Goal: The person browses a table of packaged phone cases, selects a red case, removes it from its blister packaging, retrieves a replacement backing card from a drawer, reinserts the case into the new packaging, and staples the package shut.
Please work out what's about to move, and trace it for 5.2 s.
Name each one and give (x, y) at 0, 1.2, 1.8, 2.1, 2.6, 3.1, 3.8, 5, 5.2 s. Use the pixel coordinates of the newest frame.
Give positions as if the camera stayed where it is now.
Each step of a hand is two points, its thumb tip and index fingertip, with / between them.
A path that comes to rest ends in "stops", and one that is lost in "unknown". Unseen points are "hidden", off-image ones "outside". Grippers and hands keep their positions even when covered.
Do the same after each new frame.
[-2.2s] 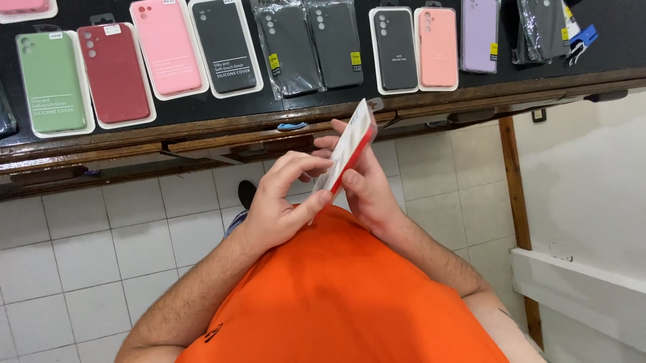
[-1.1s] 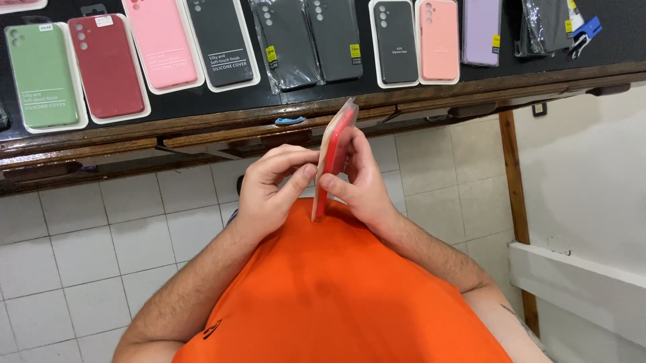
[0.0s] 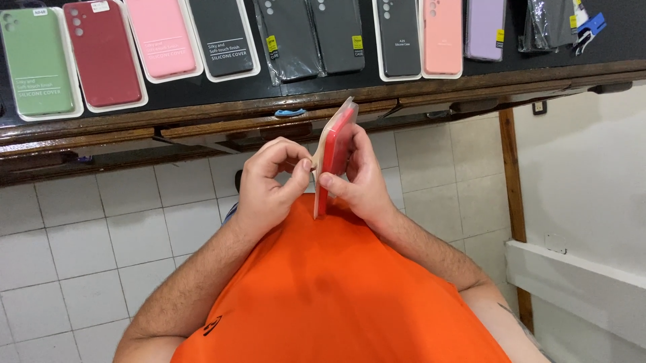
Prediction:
red silicone phone case: (334, 161) hidden (321, 145) (327, 143) (325, 155) (332, 166) (331, 162) stops
clear blister pack with white backing card: (332, 158) (318, 150) (315, 141) (322, 141) (320, 152) (327, 161) stops
left hand: (307, 159)/(311, 162) (303, 147)/(296, 136) (300, 139)/(296, 139) (294, 139)/(295, 139) (293, 139)/(291, 145) (286, 135)/(286, 144) (325, 151)/(327, 124) (330, 173)/(324, 142) (326, 170)/(325, 149)
right hand: (321, 178)/(340, 126) (355, 128)/(302, 121) (306, 171)/(336, 98) (308, 168)/(345, 101) (316, 177)/(330, 110) (355, 161)/(312, 133) (341, 159)/(308, 116) (339, 165)/(316, 126) (335, 170)/(314, 109)

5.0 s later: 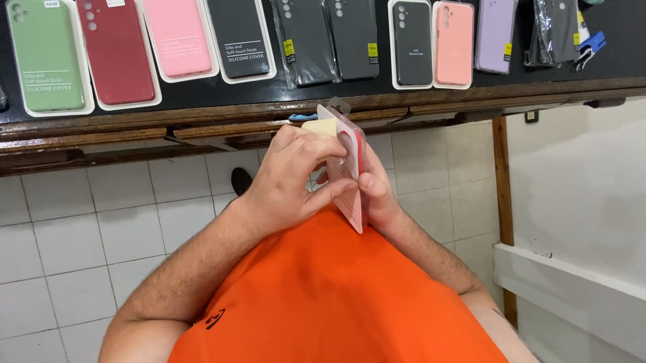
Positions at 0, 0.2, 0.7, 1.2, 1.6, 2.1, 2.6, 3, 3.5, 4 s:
red silicone phone case: (353, 166) (355, 167) (355, 166) (357, 164) (367, 173) (381, 184) (384, 186) (404, 189) (455, 141) (494, 56)
clear blister pack with white backing card: (344, 168) (346, 170) (349, 166) (351, 166) (362, 173) (380, 180) (388, 188) (412, 189) (472, 129) (515, 26)
left hand: (352, 182)/(349, 152) (348, 179)/(350, 159) (347, 174)/(357, 160) (347, 184)/(352, 183) (365, 201)/(358, 192) (382, 235)/(366, 216) (404, 241)/(389, 211) (417, 238)/(410, 212) (457, 160)/(443, 141) (500, 54)/(497, 17)
right hand: (361, 175)/(335, 134) (357, 179)/(333, 116) (368, 169)/(335, 147) (371, 170)/(345, 153) (380, 170)/(349, 151) (401, 170)/(363, 164) (378, 216)/(364, 178) (393, 215)/(394, 197) (456, 155)/(454, 141) (502, 72)/(495, 64)

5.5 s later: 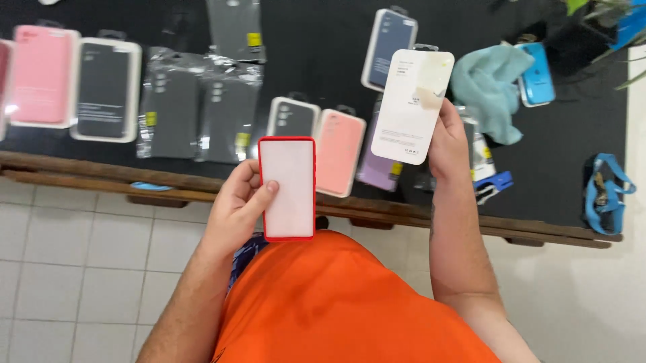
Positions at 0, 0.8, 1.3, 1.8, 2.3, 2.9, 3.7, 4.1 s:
red silicone phone case: (288, 189) (79, 237) outside outside outside outside outside outside
clear blister pack with white backing card: (412, 106) (307, 102) stops
wooden drawer: (151, 191) (151, 191) (151, 191) (151, 191) (180, 236) (160, 237) stops
white paper sheet: hidden hidden hidden hidden (184, 220) (179, 217) (148, 198) (148, 198)
left hand: (273, 181)/(279, 171) (58, 239)/(66, 223) outside outside outside outside outside outside
right hand: (431, 107)/(423, 98) (203, 219)/(196, 207) (131, 243)/(149, 222) (182, 200)/(178, 207) (174, 292)/(173, 293) (82, 280)/(93, 219) (114, 256)/(119, 226) (75, 284)/(99, 237)

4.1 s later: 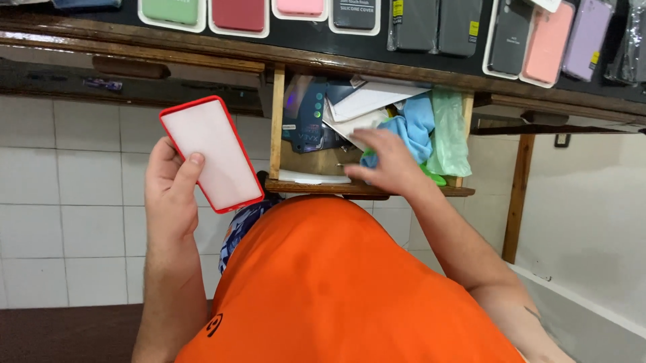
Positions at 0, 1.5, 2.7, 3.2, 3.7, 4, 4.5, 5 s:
red silicone phone case: (212, 154) (233, 152) (370, 147) (367, 102) (368, 54) (411, 39) (509, 26) (511, 56)
clear blister pack with torn card and label: (353, 126) (393, 108) (525, 92) (485, 56) (472, 29) (460, 31) outside (466, 24)
left hand: (197, 155)/(194, 144) (221, 148)/(224, 133) (365, 147)/(355, 137) (356, 96)/(352, 84) (360, 41)/(359, 35) (404, 29)/(400, 22) (509, 31)/(514, 10) (439, 82)/outside
right hand: (342, 175)/(348, 135) (446, 118)/(451, 105) (566, 102)/(572, 111) (535, 65)/(536, 73) (514, 33)/(518, 40) (501, 18)/(492, 10) (492, 53)/(494, 34) (504, 68)/(517, 49)

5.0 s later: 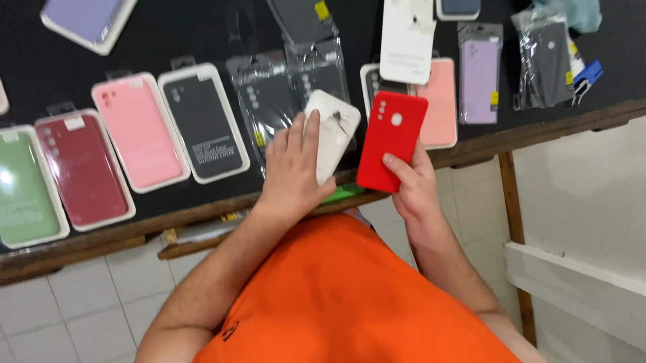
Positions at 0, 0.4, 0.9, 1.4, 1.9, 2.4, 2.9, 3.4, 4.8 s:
red silicone phone case: (392, 141) (386, 142) (388, 138) (367, 127) (394, 107) (347, 121) (350, 154) (330, 173) (315, 133)
clear blister pack with torn card and label: (329, 133) (326, 127) (310, 122) (322, 131) (292, 130) (306, 128) (289, 124) (312, 136) (290, 132)
left hand: (330, 182)/(314, 112) (334, 177)/(289, 100) (327, 173)/(273, 96) (331, 184)/(284, 107) (314, 178)/(255, 105) (317, 176)/(264, 109) (307, 174)/(247, 106) (323, 185)/(295, 122) (296, 161)/(270, 113)
right hand: (387, 156)/(396, 131) (382, 156)/(392, 124) (380, 157)/(393, 123) (347, 154)/(371, 108) (374, 125)/(418, 83) (349, 138)/(365, 106) (363, 145)/(354, 119) (334, 162)/(327, 154) (338, 179)/(346, 119)

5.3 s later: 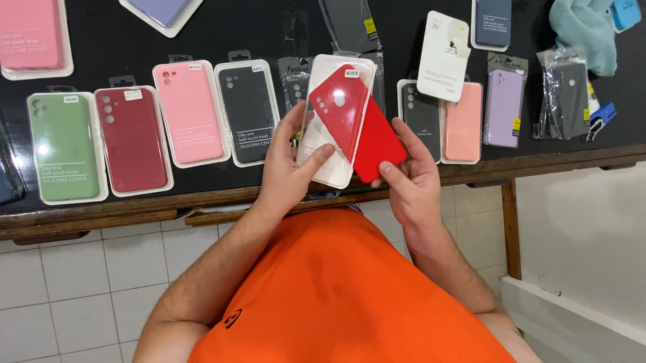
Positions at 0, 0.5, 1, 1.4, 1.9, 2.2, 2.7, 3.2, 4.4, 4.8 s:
red silicone phone case: (356, 124) (354, 124) (326, 123) (334, 133) (339, 143) (334, 159) (337, 164) (340, 167) (307, 189) hidden
clear blister pack with torn card and label: (336, 121) (335, 124) (326, 118) (339, 124) (344, 134) (337, 152) (337, 157) (343, 163) (313, 191) (313, 192)
left hand: (334, 149)/(302, 104) (338, 153)/(304, 111) (334, 150)/(296, 104) (342, 167)/(297, 110) (333, 164)/(290, 104) (320, 147)/(330, 129) (330, 154)/(326, 127) (338, 162)/(335, 138) (309, 130)/(339, 131) (311, 132)/(340, 133)
right hand: (382, 165)/(397, 121) (378, 169)/(393, 126) (366, 177)/(360, 145) (352, 180)/(366, 133) (362, 160)/(385, 110) (356, 166)/(362, 133) (357, 157)/(356, 138) (359, 159)/(358, 140) (319, 172)/(319, 158) (318, 174)/(320, 154)

